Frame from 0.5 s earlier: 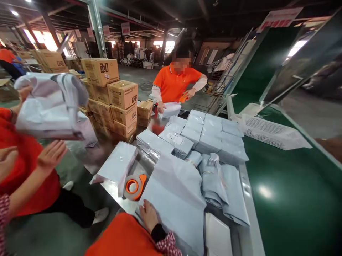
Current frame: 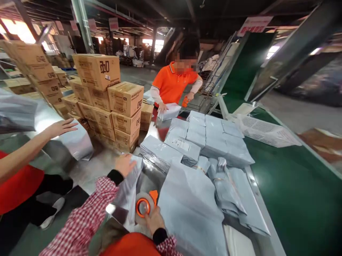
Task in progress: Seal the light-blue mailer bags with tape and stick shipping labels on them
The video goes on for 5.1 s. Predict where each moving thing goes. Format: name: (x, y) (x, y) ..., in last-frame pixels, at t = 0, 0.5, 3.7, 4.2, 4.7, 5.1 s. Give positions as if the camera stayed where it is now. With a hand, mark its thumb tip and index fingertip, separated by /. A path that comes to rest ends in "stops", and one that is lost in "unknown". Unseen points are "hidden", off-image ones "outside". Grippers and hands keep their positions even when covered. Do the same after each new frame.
orange tape dispenser: (145, 205) (137, 184) (169, 218) (174, 239) outside outside
filled light-blue mailer parcel: (130, 186) (118, 196) (116, 182) (118, 179) (119, 176) (120, 176)
left hand: (135, 162)/(132, 158) (138, 170)/(139, 168) (116, 157)/(112, 160) (109, 203)/(115, 204) (130, 213)/(130, 211) (130, 212)/(134, 212)
right hand: (147, 211)/(151, 209) (161, 215)/(164, 214) (148, 230)/(140, 223) unknown

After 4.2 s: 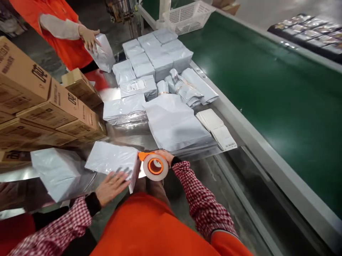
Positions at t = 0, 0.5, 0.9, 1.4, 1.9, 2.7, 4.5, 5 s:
orange tape dispenser: (157, 175) (156, 168) (141, 201) (139, 168) (131, 173) (118, 212) hidden (134, 160)
filled light-blue mailer parcel: (113, 162) (111, 160) (111, 160) (108, 159) (109, 154) (115, 151) (107, 139) (107, 139)
left hand: (119, 183)/(124, 178) (140, 171)/(139, 170) (139, 171)/(142, 167) (99, 188)/(106, 169) (114, 183)/(114, 165) (126, 177)/(122, 159) (159, 116)/(154, 117) unknown

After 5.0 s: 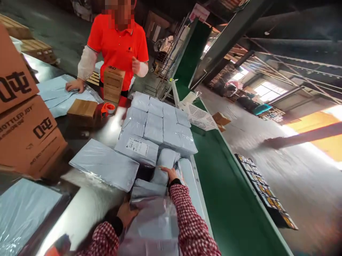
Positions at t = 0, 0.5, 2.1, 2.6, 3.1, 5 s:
orange tape dispenser: (56, 249) (56, 249) (56, 249) outside hidden hidden
filled light-blue mailer parcel: (27, 217) (27, 217) (79, 196) (90, 191) stops
stack of flat empty mailer bags: (151, 220) (151, 242) (159, 247) stops
banded roll of mailer bags: (165, 167) (178, 193) (152, 193) stops
right hand: (165, 163)/(168, 159) (188, 184)/(185, 173) unknown

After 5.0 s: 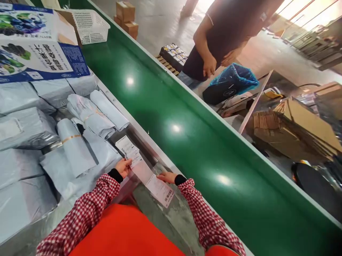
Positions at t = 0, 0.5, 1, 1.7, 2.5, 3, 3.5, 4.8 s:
strip of white shipping labels: (136, 160) (130, 152) (130, 151) (129, 152) (127, 152) (126, 151) hidden hidden
white shipping label: (161, 191) (142, 169) (142, 168) (146, 191) (155, 178) (160, 173) (141, 156) (55, 77)
right hand: (157, 178)/(161, 180) (140, 160)/(136, 149) (140, 156)/(140, 152) (151, 196)/(144, 189) (158, 183)/(155, 180) (163, 174)/(161, 175) (143, 162)/(143, 160) (40, 77)/(44, 83)

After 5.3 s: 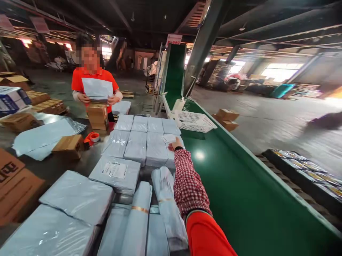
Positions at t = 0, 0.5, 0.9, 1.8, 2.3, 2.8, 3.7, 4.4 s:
white shipping label: hidden hidden hidden outside outside outside (77, 194) (74, 195)
right hand: (168, 139)/(168, 139) outside outside outside outside outside/(134, 231) (72, 191)/(68, 173) outside

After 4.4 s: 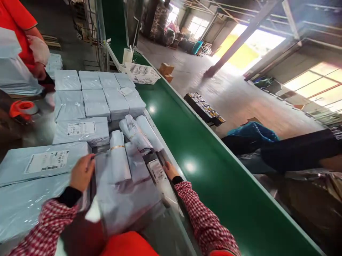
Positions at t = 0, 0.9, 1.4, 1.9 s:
strip of white shipping labels: (160, 178) (175, 190) (158, 167) (158, 190)
white shipping label: hidden (164, 174) (144, 178) (106, 185)
left hand: (95, 162)/(93, 157) (157, 171)/(156, 161) (156, 173)/(159, 172) (136, 211)/(142, 204)

